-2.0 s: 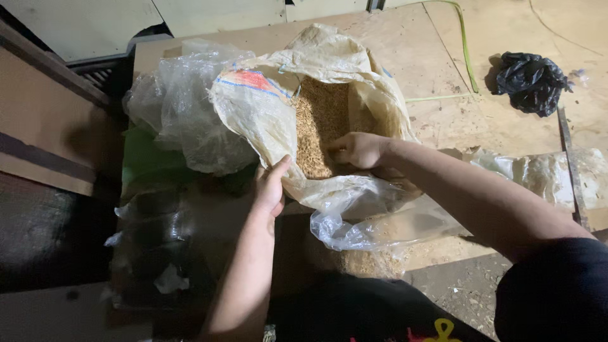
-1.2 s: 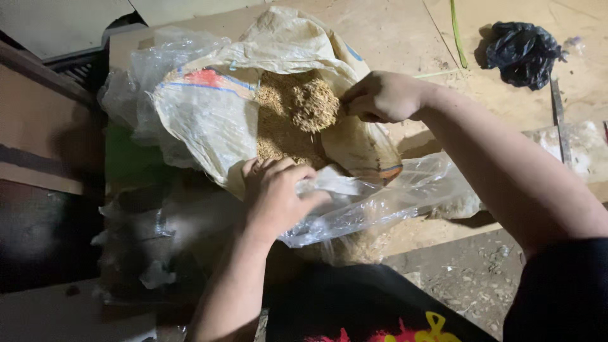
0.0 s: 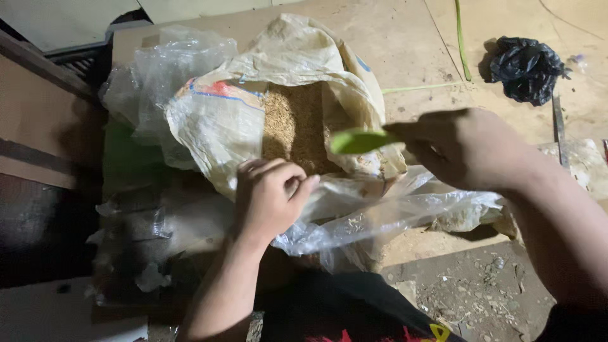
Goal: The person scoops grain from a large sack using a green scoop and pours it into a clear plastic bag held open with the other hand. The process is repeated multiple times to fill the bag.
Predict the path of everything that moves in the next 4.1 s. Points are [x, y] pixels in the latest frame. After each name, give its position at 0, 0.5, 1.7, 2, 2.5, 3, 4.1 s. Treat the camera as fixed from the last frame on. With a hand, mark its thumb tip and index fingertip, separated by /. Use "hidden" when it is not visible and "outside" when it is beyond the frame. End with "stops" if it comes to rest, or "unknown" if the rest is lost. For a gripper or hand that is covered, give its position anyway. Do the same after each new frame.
green plastic scoop: [366, 141] hidden hidden hidden hidden [305, 106] [331, 109]
large white woven grain sack: [285, 119] [268, 107] [274, 108] [278, 112] [288, 101] [294, 118] [294, 118]
clear plastic bag with grain: [366, 228] [343, 222] [343, 222] [343, 222] [343, 222] [343, 222] [348, 214]
left hand: [310, 183]/[298, 187] [259, 180]/[210, 165] [275, 167]/[271, 144] [276, 165]/[260, 133] [271, 145]/[249, 110] [244, 140]/[193, 130] [293, 157]/[289, 160]
right hand: [399, 147]/[374, 134] [324, 75]/[334, 60] [311, 124]/[306, 120] [313, 127]/[309, 124] [319, 115]/[308, 115] [315, 106]/[309, 102] [340, 100]/[343, 99]

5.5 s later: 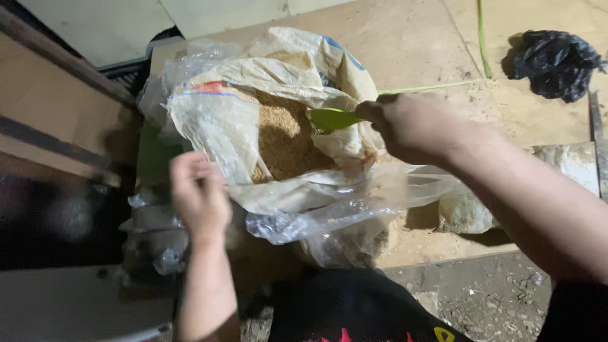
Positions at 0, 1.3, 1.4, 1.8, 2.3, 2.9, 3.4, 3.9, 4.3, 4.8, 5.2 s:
green plastic scoop: [337, 119] [300, 142] [305, 151] [294, 156] [302, 151] [334, 127] [366, 148] [386, 153] [434, 188] [444, 218] [451, 181]
clear plastic bag with grain: [347, 220] [347, 220] [347, 220] [347, 220] [347, 220] [347, 220] [343, 209] [338, 213] [335, 219] stops
left hand: [217, 167]/[208, 160] [278, 187]/[285, 173] [276, 185]/[282, 169] [276, 191]/[281, 175] [257, 189]/[256, 161] [308, 206]/[305, 177] [291, 140]/[287, 147] [285, 143]/[280, 146] [232, 203]/[202, 197] [212, 210]/[216, 215] [180, 189]/[190, 208]
right hand: [376, 121]/[388, 132] [309, 156]/[312, 154] [310, 160]/[314, 159] [296, 164]/[302, 160] [301, 162]/[306, 159] [352, 133]/[346, 133] [385, 150]/[371, 147] [420, 169]/[418, 153] [432, 212]/[452, 208] [446, 215]/[443, 205] [438, 188]/[448, 166]

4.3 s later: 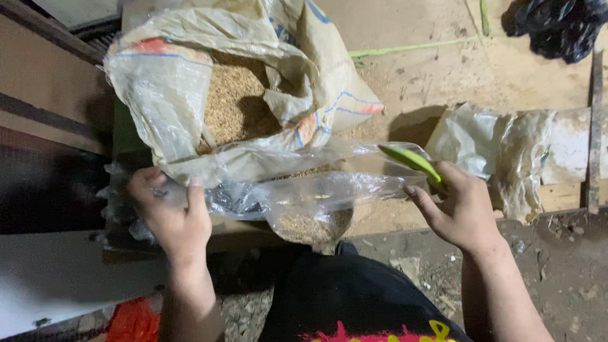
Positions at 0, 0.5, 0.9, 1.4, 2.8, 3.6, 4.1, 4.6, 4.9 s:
green plastic scoop: [414, 161] [421, 194] [427, 154] [481, 111] [294, 118] [306, 137] [301, 135] [283, 129] [297, 101]
large white woven grain sack: [237, 85] [237, 85] [237, 85] [237, 85] [270, 72] [271, 79] [265, 78] [259, 76] [199, 72]
clear plastic bag with grain: [309, 192] [310, 193] [299, 193] [288, 195] [303, 200] stops
left hand: [193, 173]/[162, 166] [182, 180]/[188, 185] [140, 158]/[153, 178] [162, 175]/[171, 181] [267, 159]/[280, 154] [265, 162]/[275, 151] [255, 156]/[257, 134] [239, 144]/[245, 129] [186, 135]/[124, 99]
right hand: [409, 187]/[431, 184] [423, 191]/[421, 180] [413, 162]/[425, 137] [431, 162]/[440, 140] [307, 130]/[315, 127] [306, 149]/[320, 140] [305, 147]/[315, 144] [295, 135]/[297, 131] [314, 109]/[311, 111]

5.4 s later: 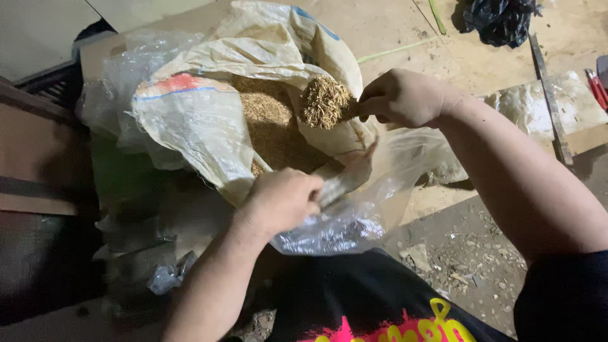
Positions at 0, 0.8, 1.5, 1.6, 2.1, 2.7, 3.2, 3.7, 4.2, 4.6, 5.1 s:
green plastic scoop: [342, 106] [344, 125] [345, 125] [343, 127] [344, 134] [343, 154] [311, 106] [305, 115] [301, 123] [309, 137] [303, 122]
large white woven grain sack: [258, 106] [258, 106] [258, 106] [258, 106] [258, 106] [258, 106] [258, 106] [264, 111] [277, 105] [279, 105] [283, 106]
clear plastic bag with grain: [347, 211] [325, 210] [340, 225] [339, 224] [327, 208] [317, 205] [315, 223] stops
left hand: [319, 212]/[313, 197] [284, 164]/[274, 162] [315, 231]/[290, 250] [307, 216]/[296, 223] [294, 169]/[288, 182] [294, 141]/[291, 150] [210, 170]/[189, 163] [261, 167]/[240, 144] [274, 171]/[263, 148] [269, 170]/[268, 159] [257, 158]/[254, 145]
right hand: [365, 111]/[361, 114] [367, 129]/[357, 131] [366, 128]/[358, 134] [366, 129]/[357, 135] [365, 136]/[358, 142] [373, 150]/[371, 151] [354, 107]/[355, 111] [302, 111]/[304, 114] [307, 132]/[317, 131] [317, 147]/[321, 139] [307, 143]/[309, 140]

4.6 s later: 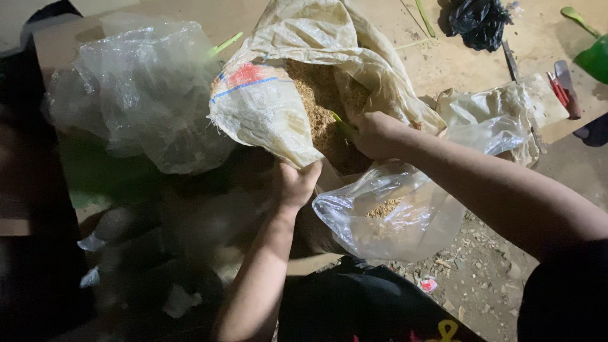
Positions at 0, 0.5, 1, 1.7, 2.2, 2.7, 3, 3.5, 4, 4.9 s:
green plastic scoop: [343, 126] [345, 111] [347, 91] [374, 96] [404, 100] [418, 116] [417, 126] [452, 121] [331, 107] hidden
large white woven grain sack: [318, 93] [311, 95] [337, 97] [337, 97] [337, 97] [337, 97] [337, 97] [337, 97] [310, 109] [307, 103]
clear plastic bag with grain: [389, 214] [389, 214] [389, 214] [389, 214] [411, 208] [387, 194] [380, 196] [396, 215] [379, 216] [379, 216]
left hand: [318, 162]/[313, 150] [298, 151]/[283, 137] [340, 147]/[309, 119] [426, 238]/[412, 206] [394, 193]/[389, 192] [353, 140]/[352, 134] [358, 127]/[352, 129] [372, 177]/[363, 175] [296, 157]/[250, 149] [299, 159]/[247, 157]
right hand: [354, 137]/[354, 128] [345, 133]/[341, 130] [368, 98]/[360, 100] [402, 99]/[385, 98] [428, 97]/[415, 107] [443, 113]/[426, 120] [441, 128]/[427, 125] [494, 127]/[479, 112] [359, 114]/[351, 108] [332, 84]/[334, 67]

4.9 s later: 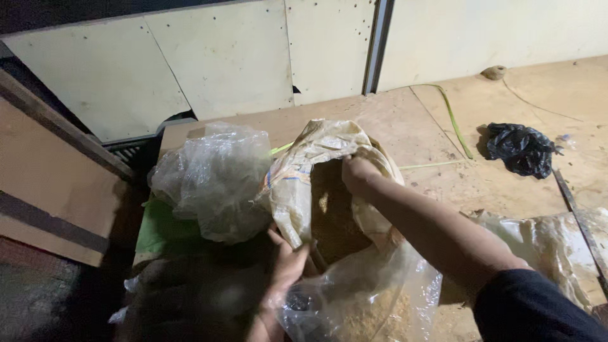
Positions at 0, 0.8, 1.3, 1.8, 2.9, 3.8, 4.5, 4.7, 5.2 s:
green plastic scoop: hidden hidden [347, 193] [366, 182] [449, 236] [503, 232] [349, 219] [347, 218] [336, 225]
large white woven grain sack: [328, 195] [327, 186] [325, 186] [325, 186] [325, 186] [325, 186] [308, 186] [311, 187] [310, 192]
clear plastic bag with grain: [366, 302] [366, 302] [366, 302] [376, 298] [365, 298] [359, 304] [357, 320] stops
left hand: [309, 240]/[267, 230] [294, 224]/[294, 218] [286, 214]/[233, 187] [346, 252]/[338, 257] [331, 228]/[325, 231] [255, 302]/[247, 292] [263, 261]/[267, 242] [297, 265]/[288, 249] [297, 262]/[300, 238]
right hand: [352, 182]/[355, 170] [346, 217]/[335, 208] [360, 202]/[352, 197] [386, 188]/[372, 187] [466, 258]/[468, 240] [491, 264]/[484, 252] [384, 226]/[366, 217] [367, 220]/[367, 226] [343, 234]/[341, 229]

